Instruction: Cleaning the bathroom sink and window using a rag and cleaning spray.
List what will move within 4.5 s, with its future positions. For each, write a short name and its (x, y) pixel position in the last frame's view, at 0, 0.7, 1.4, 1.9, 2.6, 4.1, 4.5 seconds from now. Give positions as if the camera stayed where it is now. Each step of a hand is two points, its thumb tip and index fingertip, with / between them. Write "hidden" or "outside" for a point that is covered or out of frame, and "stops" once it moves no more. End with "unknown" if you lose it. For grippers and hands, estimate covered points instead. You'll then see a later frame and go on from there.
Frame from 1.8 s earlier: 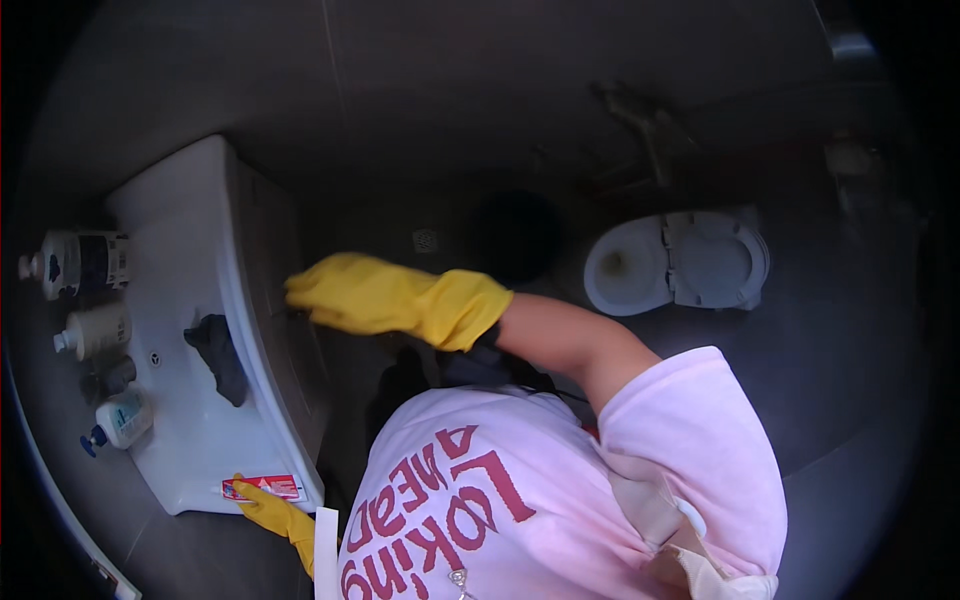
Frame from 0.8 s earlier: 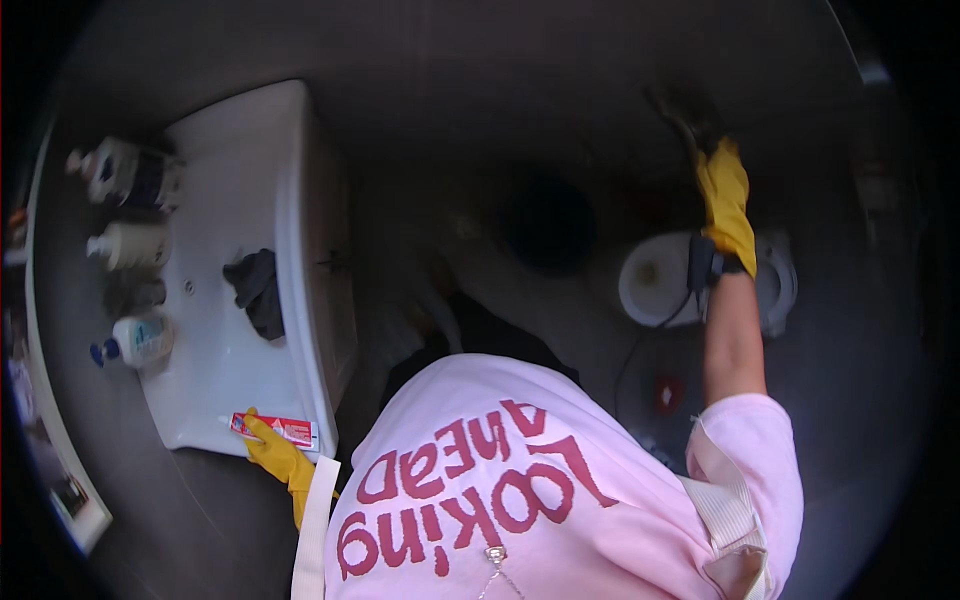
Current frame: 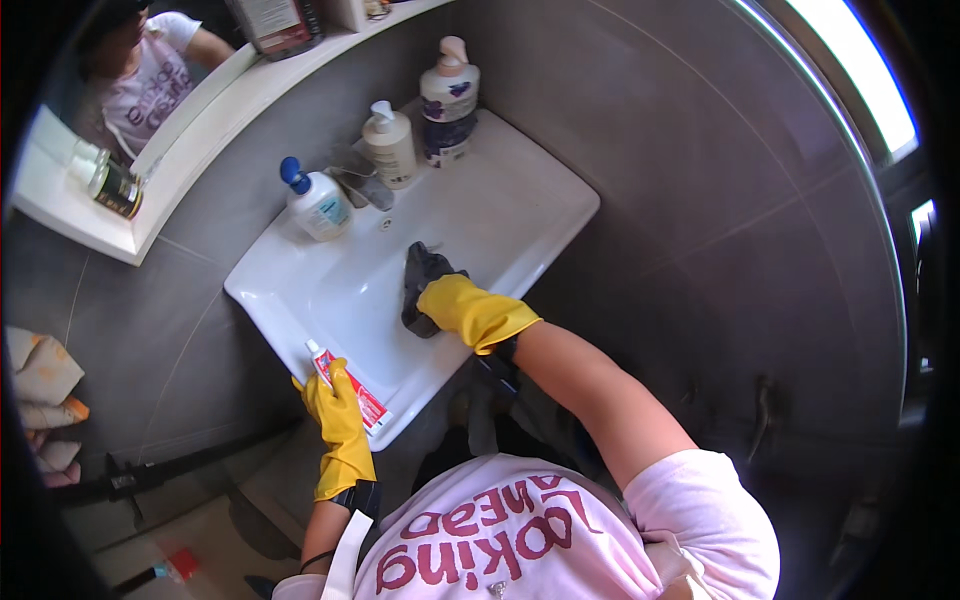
dark gray rag: (423, 282) (487, 212) (505, 235) (376, 367) (415, 330) (736, 25) (722, 5)
red toothpaste tube: (350, 387) (347, 391) (350, 387) (333, 377) (344, 375) (597, 57) (508, 224)
left hand: (338, 368)/(340, 363) (338, 371)/(342, 369) (338, 374)/(342, 371) (335, 371)/(340, 367) (335, 356)/(342, 353) (576, 41)/(560, 54) (506, 197)/(515, 211)
right hand: (430, 315)/(422, 304) (496, 172)/(492, 147) (529, 231)/(523, 212) (405, 393)/(376, 379) (446, 354)/(433, 343) (772, 72)/(789, 49) (747, 28)/(766, 22)

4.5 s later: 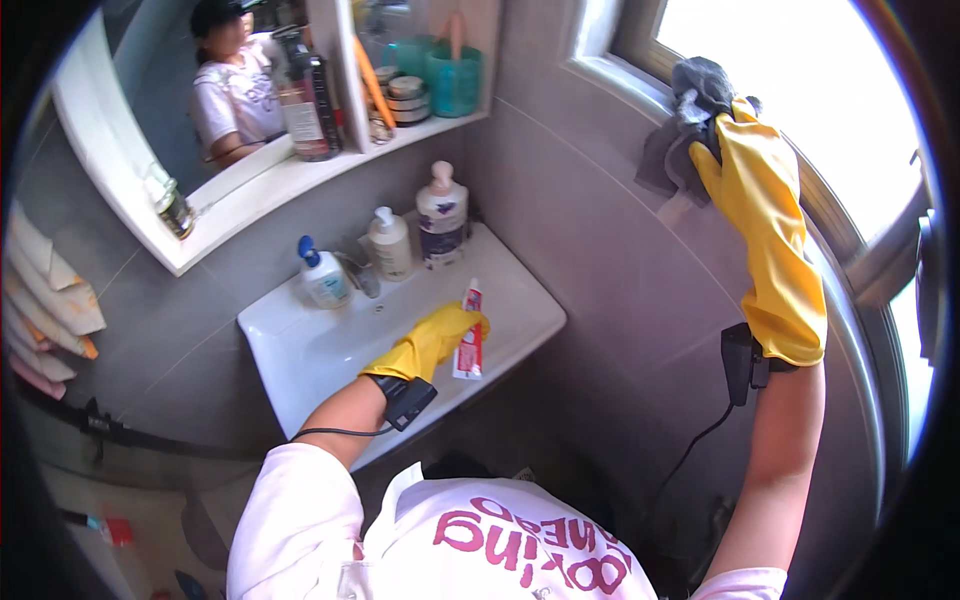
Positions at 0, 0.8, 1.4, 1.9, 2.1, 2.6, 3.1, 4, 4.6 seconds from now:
dark gray rag: (687, 126) (663, 106) (626, 70) (828, 91) (651, 58) outside outside (900, 197) (850, 281)
red toothpaste tube: (470, 333) (254, 174) (231, 193) stops
left hand: (479, 309)/(486, 322) (243, 188)/(234, 155) (592, 76)/(598, 44) (669, 104)/(669, 91) (667, 102)/(659, 96) (667, 109)/(667, 93) (659, 109)/(658, 87) (658, 94)/(660, 87) (696, 107)/(692, 97)
right hand: (702, 149)/(727, 137) (669, 137)/(696, 110) (643, 121)/(654, 102) (802, 84)/(797, 69) (688, 72)/(671, 55) outside outside (915, 234)/(914, 221) (871, 313)/(870, 302)

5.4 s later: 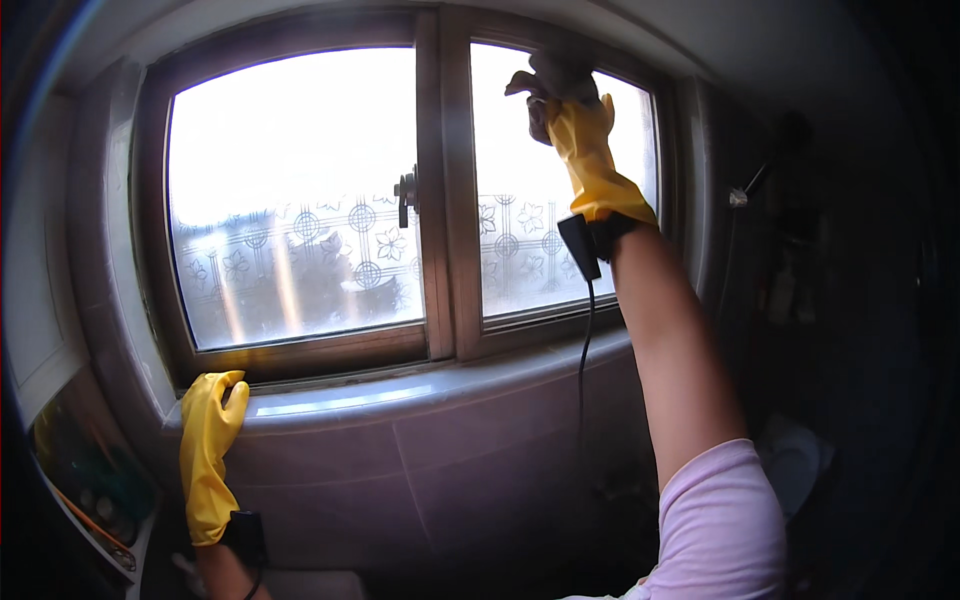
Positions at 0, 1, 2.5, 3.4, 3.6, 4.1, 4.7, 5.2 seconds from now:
dark gray rag: (549, 87) (655, 136) (659, 279) (658, 284) (660, 287) (418, 395) (490, 312) (507, 327)
left hand: (239, 385)/(235, 377) (227, 393)/(223, 384) (230, 378)/(227, 371) (220, 379)/(217, 372) (221, 378)/(218, 372) (225, 377)/(221, 368) (234, 378)/(227, 371) (237, 377)/(232, 369)
right hand: (548, 76)/(544, 65) (612, 151)/(615, 127) (662, 279)/(660, 277) (676, 294)/(668, 278) (665, 302)/(660, 289) (454, 414)/(444, 396) (516, 346)/(514, 311) (538, 317)/(534, 288)

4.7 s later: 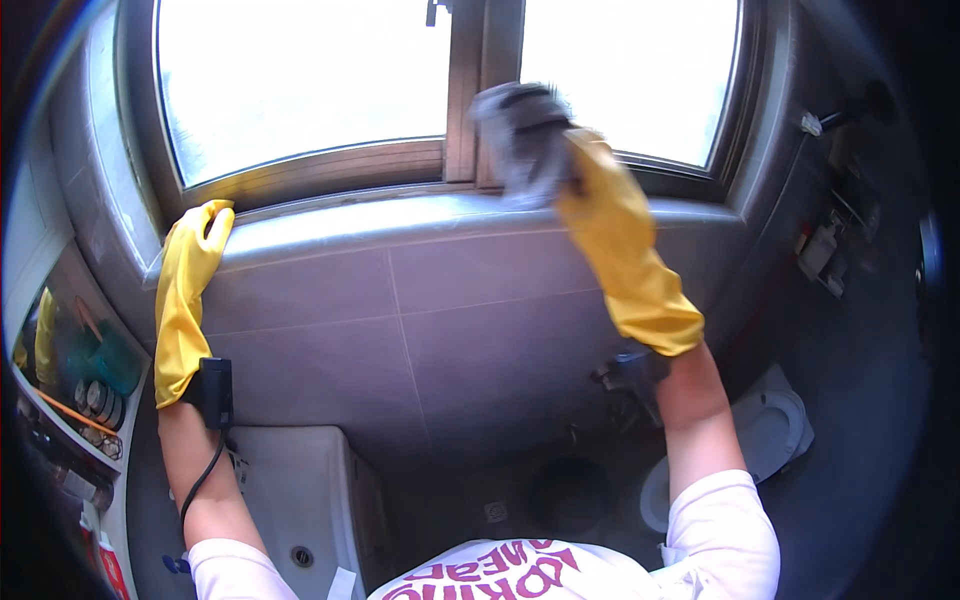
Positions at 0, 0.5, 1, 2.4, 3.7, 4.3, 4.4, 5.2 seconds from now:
dark gray rag: (525, 138) (544, 161) (411, 168) (263, 185) (289, 215) (379, 176) (331, 193) (240, 260)
left hand: (217, 212)/(213, 208) (220, 211)/(218, 205) (217, 207)/(215, 202) (226, 205)/(225, 203) (319, 174)/(318, 159) (400, 160)/(385, 126) (368, 175)/(347, 151) (237, 189)/(219, 193)
right hand: (550, 183)/(555, 141) (583, 155)/(583, 122) (469, 178)/(454, 170) (304, 229)/(290, 189) (585, 182)/(588, 153) stops

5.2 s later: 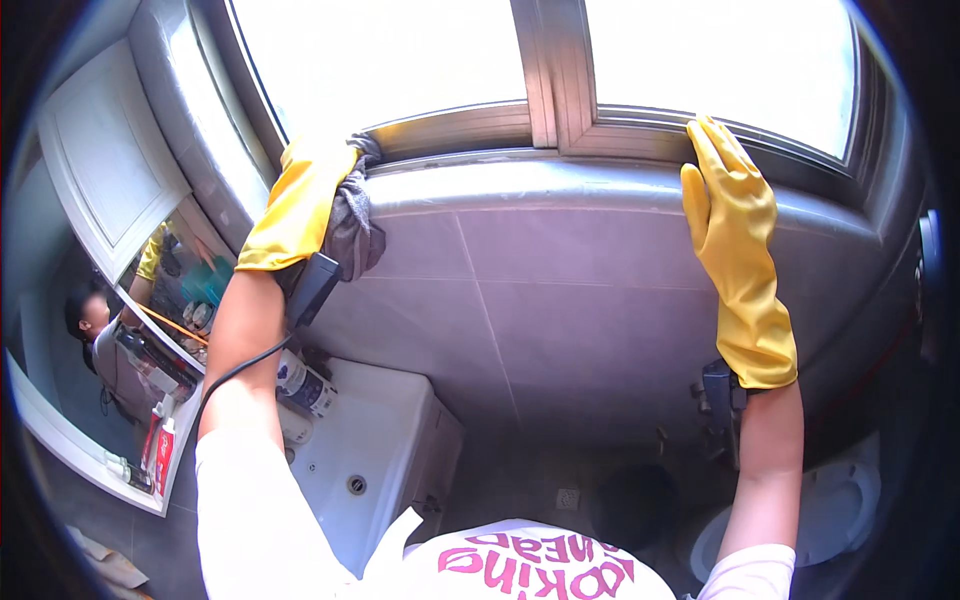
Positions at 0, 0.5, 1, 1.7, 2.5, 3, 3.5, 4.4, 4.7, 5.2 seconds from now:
dark gray rag: (354, 213) (370, 173) (334, 205) (343, 293) (349, 300) (379, 218) (383, 286) (375, 310) (401, 253) (468, 266)
left hand: (351, 152)/(336, 155) (428, 133)/(418, 122) (441, 118)/(432, 115) (302, 153)/(297, 150) (300, 161)/(295, 158) (492, 149)/(493, 128) (307, 162)/(304, 163) (309, 167)/(309, 168) (435, 148)/(446, 138) (474, 143)/(486, 125)
right hand: (692, 162)/(700, 129) (708, 168)/(710, 133) (714, 169)/(713, 133) (711, 166)/(707, 130) (713, 169)/(709, 134) (709, 170)/(708, 138) (712, 173)/(715, 161) stops

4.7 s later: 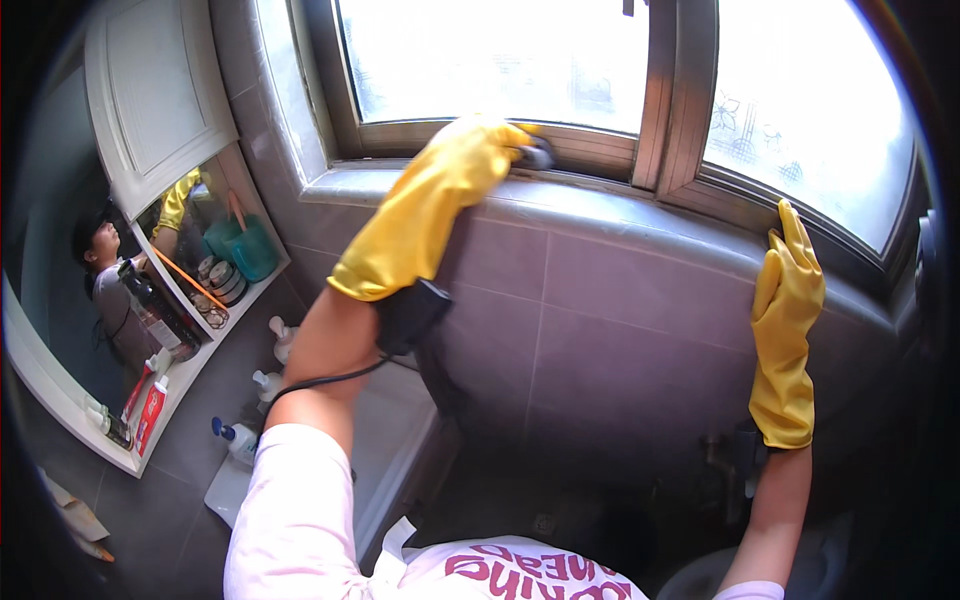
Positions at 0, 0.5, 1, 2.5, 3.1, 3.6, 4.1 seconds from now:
dark gray rag: (454, 255) (524, 284) (552, 288) (500, 278) (584, 272) (614, 255) (659, 268)
left hand: (513, 155)/(524, 147) (559, 161)/(571, 145) (583, 169)/(609, 160) (537, 118)/(545, 102) (619, 141)/(629, 136) (632, 129)/(630, 130) (711, 139)/(719, 136)
right hand: (774, 244)/(777, 237) (770, 244)/(773, 236) (773, 247)/(775, 237) (764, 258)/(774, 236) (760, 260)/(774, 232) (762, 260)/(775, 236) (690, 195)/(700, 115)

